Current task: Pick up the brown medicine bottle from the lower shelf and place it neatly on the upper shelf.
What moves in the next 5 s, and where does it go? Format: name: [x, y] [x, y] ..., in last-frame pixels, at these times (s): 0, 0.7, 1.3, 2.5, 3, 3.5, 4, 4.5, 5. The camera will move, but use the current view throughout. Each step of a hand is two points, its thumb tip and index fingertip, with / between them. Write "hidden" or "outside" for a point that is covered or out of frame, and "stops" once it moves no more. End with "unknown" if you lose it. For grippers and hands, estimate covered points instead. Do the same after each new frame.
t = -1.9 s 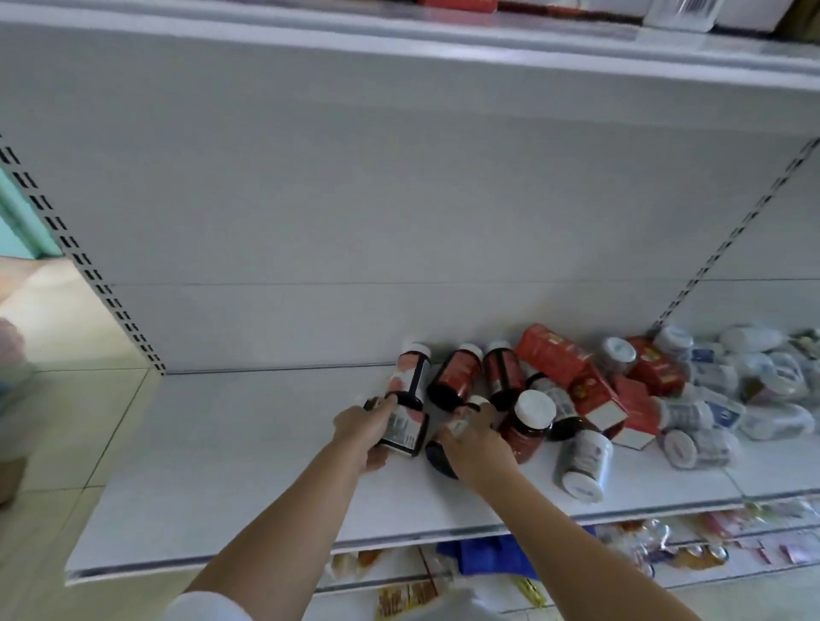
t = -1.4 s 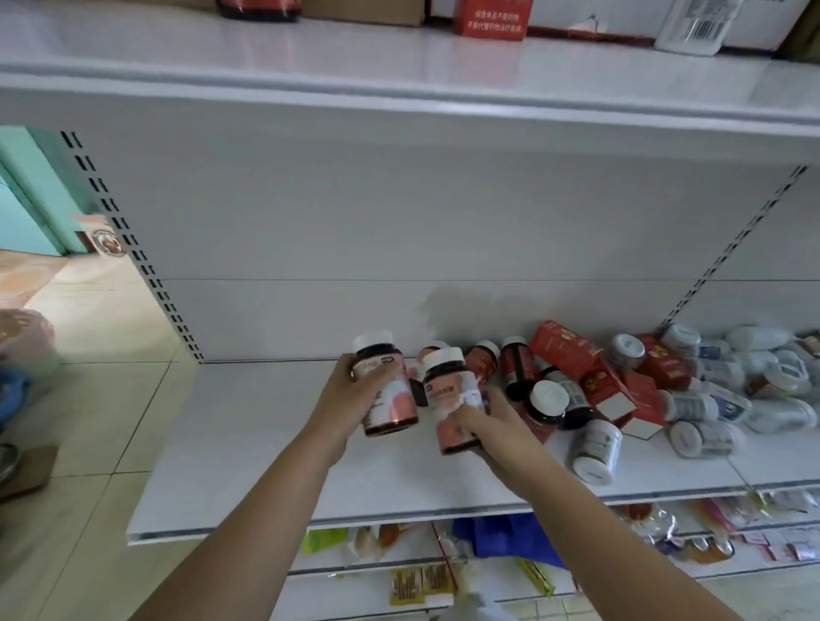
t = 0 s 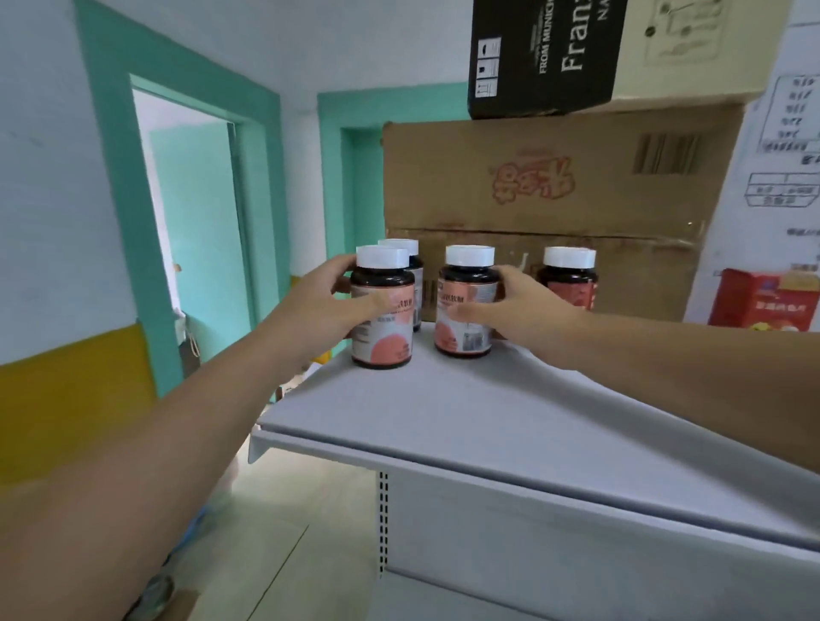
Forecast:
brown bottle with pink and white label: [382, 310] [385, 299] [380, 287] stops
brown bottle with pink and white label: [466, 302] [446, 289] stops
brown bottle with pink and white label: outside outside outside outside outside outside outside [737, 391] [599, 304]
brown bottle with red Fe label: outside outside outside outside outside outside outside outside [661, 318]
left hand: [406, 293]/[385, 261] [407, 316]/[391, 282] [397, 330]/[368, 341] outside outside outside outside outside/[741, 319] [603, 299]/[609, 265]
right hand: [448, 316]/[458, 289] [440, 310]/[465, 285] [480, 364]/[473, 344] outside outside outside outside outside [653, 308]/[660, 266]

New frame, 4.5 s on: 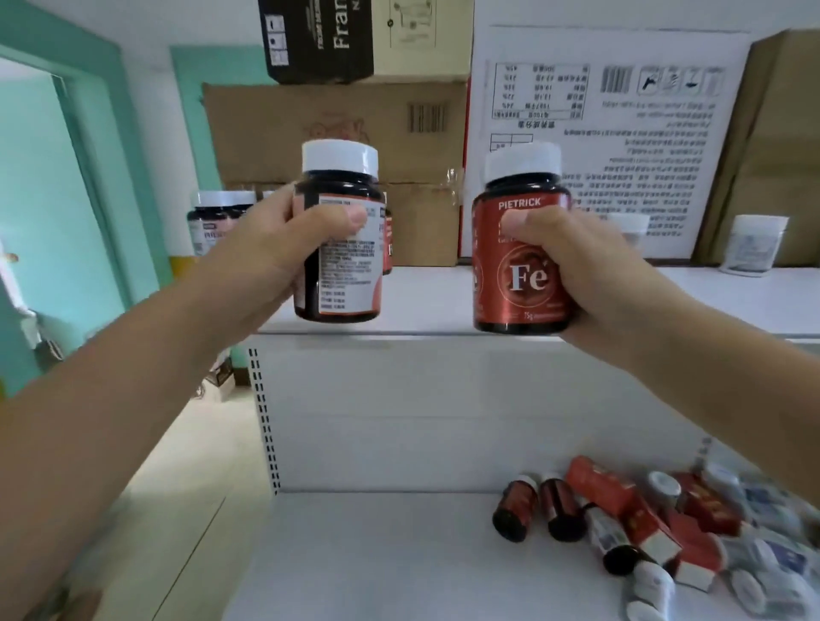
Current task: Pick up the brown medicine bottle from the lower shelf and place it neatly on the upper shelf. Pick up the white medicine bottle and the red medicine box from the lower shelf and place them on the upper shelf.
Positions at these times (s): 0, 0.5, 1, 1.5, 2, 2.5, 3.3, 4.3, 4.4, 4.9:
brown bottle with pink and white label: [340, 233] [358, 227] [352, 246] [345, 244] [283, 243] [280, 241] [274, 229] stops
brown bottle with red Fe label: [521, 241] [428, 237] [413, 234] stops
left hand: [365, 222]/[371, 205] [366, 219]/[376, 198] [362, 234]/[360, 207] [366, 223]/[361, 191] [300, 223]/[301, 204] [290, 224]/[294, 206] [295, 308]/[301, 292] [490, 524]/[490, 499] [502, 523]/[496, 500] [534, 508]/[522, 515]
right hand: [500, 235]/[485, 218] [413, 228]/[427, 201] [402, 247]/[428, 221] [401, 286]/[386, 282] [360, 294]/[334, 285] [361, 295]/[335, 287] [415, 306]/[412, 292] [713, 616]/[680, 570] [706, 606]/[663, 561] [683, 612]/[640, 578]

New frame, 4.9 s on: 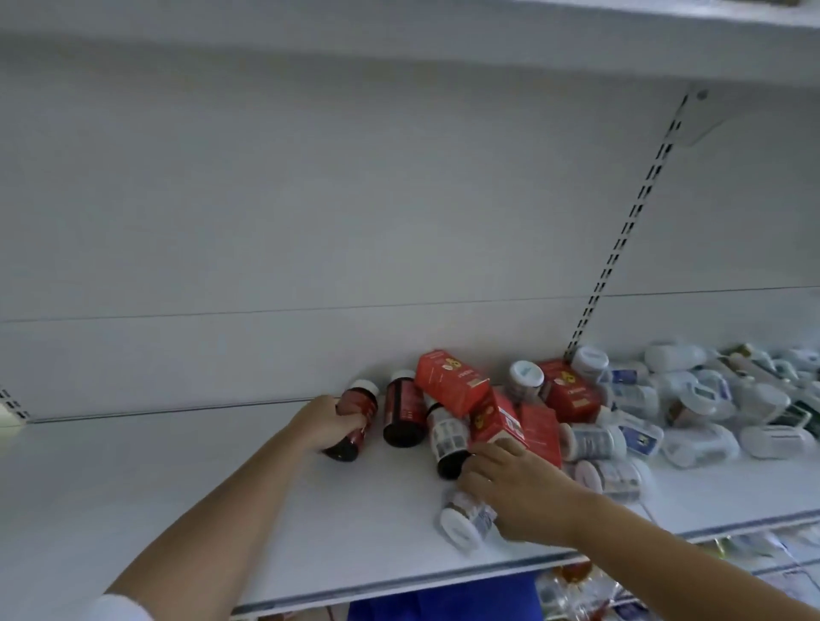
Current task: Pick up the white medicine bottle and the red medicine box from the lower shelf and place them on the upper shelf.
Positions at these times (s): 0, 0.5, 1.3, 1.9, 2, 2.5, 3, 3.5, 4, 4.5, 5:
brown bottle with red Fe label: [352, 420] [270, 408] hidden outside outside outside outside stops
white medicine bottle with gold label: [468, 517] [405, 413] hidden outside outside outside outside outside outside outside outside
left hand: [365, 421]/[352, 429] [254, 435]/[300, 395] unknown
right hand: [511, 527]/[473, 492] [405, 437]/[427, 372] unknown

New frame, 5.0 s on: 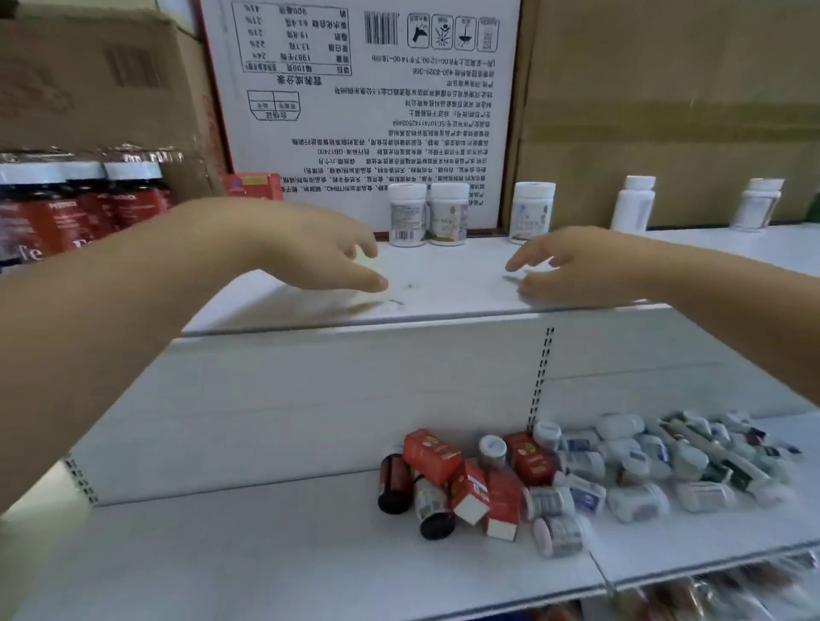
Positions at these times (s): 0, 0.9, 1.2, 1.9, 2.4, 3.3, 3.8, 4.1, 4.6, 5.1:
brown bottle with red Fe label: [395, 481] [395, 481] [395, 487] [381, 452] [367, 431] [217, 200] [228, 231] [217, 230] [154, 232] [126, 229]
red medicine box: [432, 456] [432, 456] [432, 456] [440, 442] [447, 454] [331, 209] [311, 217] [309, 218] [297, 207] [297, 207]
left hand: [390, 279]/[380, 255] [349, 538]/[348, 502] [393, 489]/[385, 489] [390, 452]/[391, 454] [369, 443]/[389, 431] [243, 188]/[234, 173] [231, 216]/[238, 194] [218, 211]/[214, 194] [153, 209]/[149, 174] [113, 209]/[134, 179]
right hand: [512, 285]/[499, 269] [543, 559]/[536, 526] [471, 485]/[475, 488] [423, 451]/[429, 445] [433, 433]/[434, 408] [316, 197]/[330, 156] [298, 212]/[314, 168] [295, 216]/[316, 170] [235, 269]/[218, 252] [225, 293]/[202, 285]

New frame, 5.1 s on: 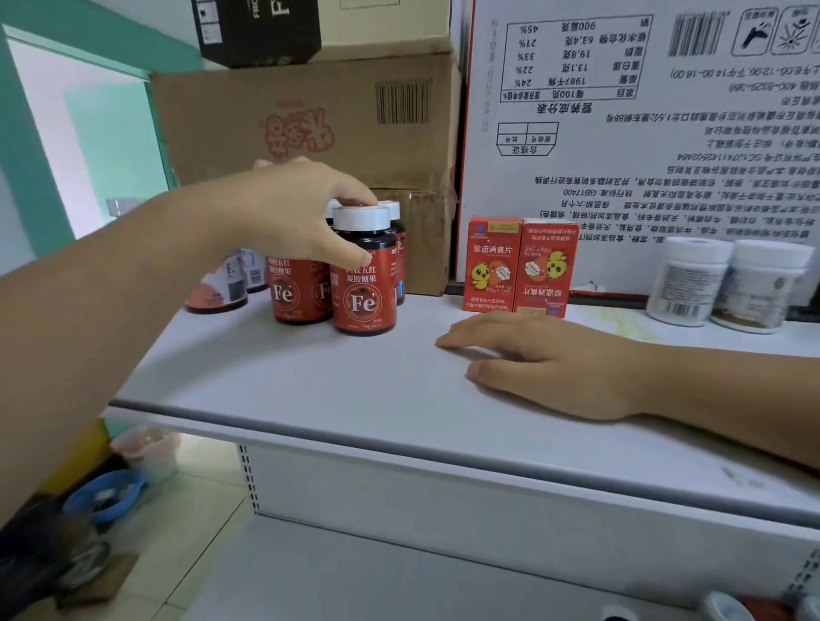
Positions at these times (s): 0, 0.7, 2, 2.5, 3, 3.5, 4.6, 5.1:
brown bottle with pink and white label: outside outside outside outside outside hidden [466, 274] [464, 283]
red medicine box: outside outside outside outside outside outside [549, 283] [543, 278]
left hand: [374, 257]/[386, 221] [422, 411]/[435, 361] outside outside outside unknown
right hand: [464, 364]/[433, 346] [640, 424]/[599, 395] outside outside outside unknown

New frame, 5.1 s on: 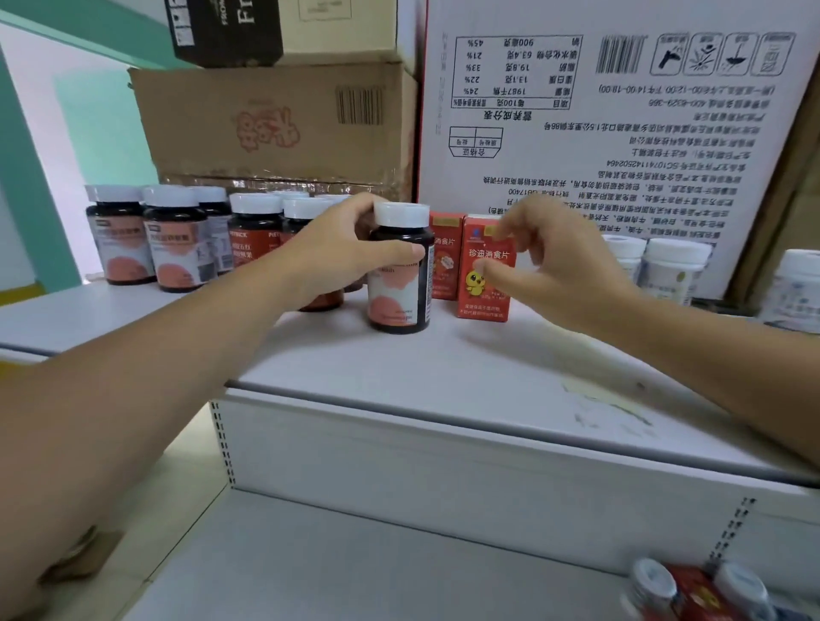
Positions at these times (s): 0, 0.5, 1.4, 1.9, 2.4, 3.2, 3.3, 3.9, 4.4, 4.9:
brown bottle with pink and white label: [400, 269] [214, 261] [67, 245] [53, 245] outside hidden hidden hidden hidden hidden
left hand: [423, 253]/[407, 226] [239, 236]/[234, 205] [79, 232]/[89, 206] [75, 241]/[78, 221] [43, 329]/[77, 285] outside outside outside outside outside
right hand: [474, 264]/[496, 237] [292, 341]/[293, 309] [108, 314]/[120, 298] [106, 313]/[119, 298] [223, 351]/[243, 320] outside outside outside outside outside

